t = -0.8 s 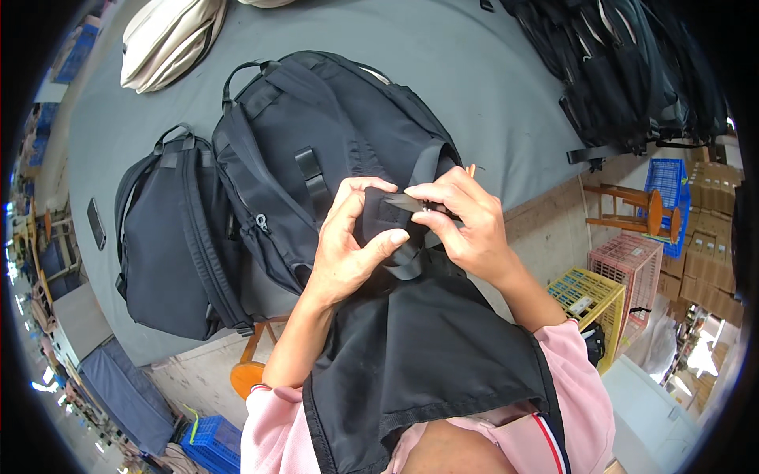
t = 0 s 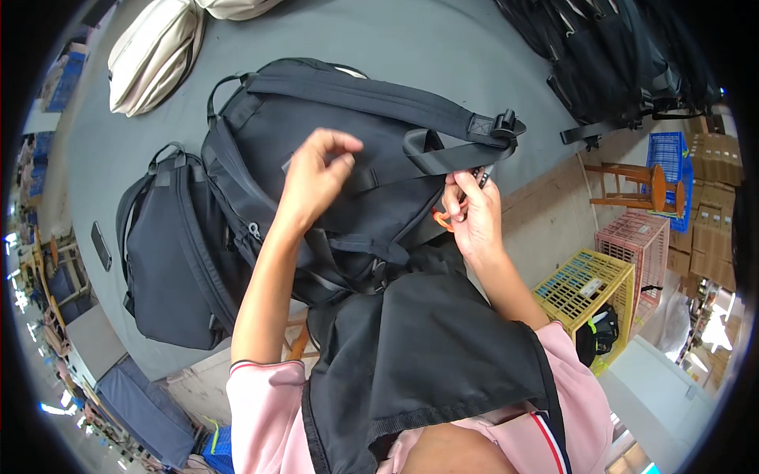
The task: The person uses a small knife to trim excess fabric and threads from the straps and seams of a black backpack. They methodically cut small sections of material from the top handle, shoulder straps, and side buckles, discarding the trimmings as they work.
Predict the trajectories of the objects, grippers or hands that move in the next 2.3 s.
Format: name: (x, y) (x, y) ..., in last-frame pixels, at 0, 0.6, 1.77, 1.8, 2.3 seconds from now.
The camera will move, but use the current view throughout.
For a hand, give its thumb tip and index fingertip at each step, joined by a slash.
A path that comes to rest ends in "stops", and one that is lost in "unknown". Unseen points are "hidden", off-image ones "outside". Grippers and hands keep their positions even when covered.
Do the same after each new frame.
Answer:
small black thread snips: (474, 186) (458, 243) (465, 206) (464, 206) (454, 205)
left hand: (349, 160)/(354, 147) (404, 211)/(403, 201) (422, 194)/(431, 201) (421, 192)/(432, 200) (414, 194)/(422, 204)
right hand: (460, 168)/(456, 177) (434, 240)/(435, 220) (450, 212)/(461, 191) (452, 212)/(464, 191) (455, 211)/(458, 195)

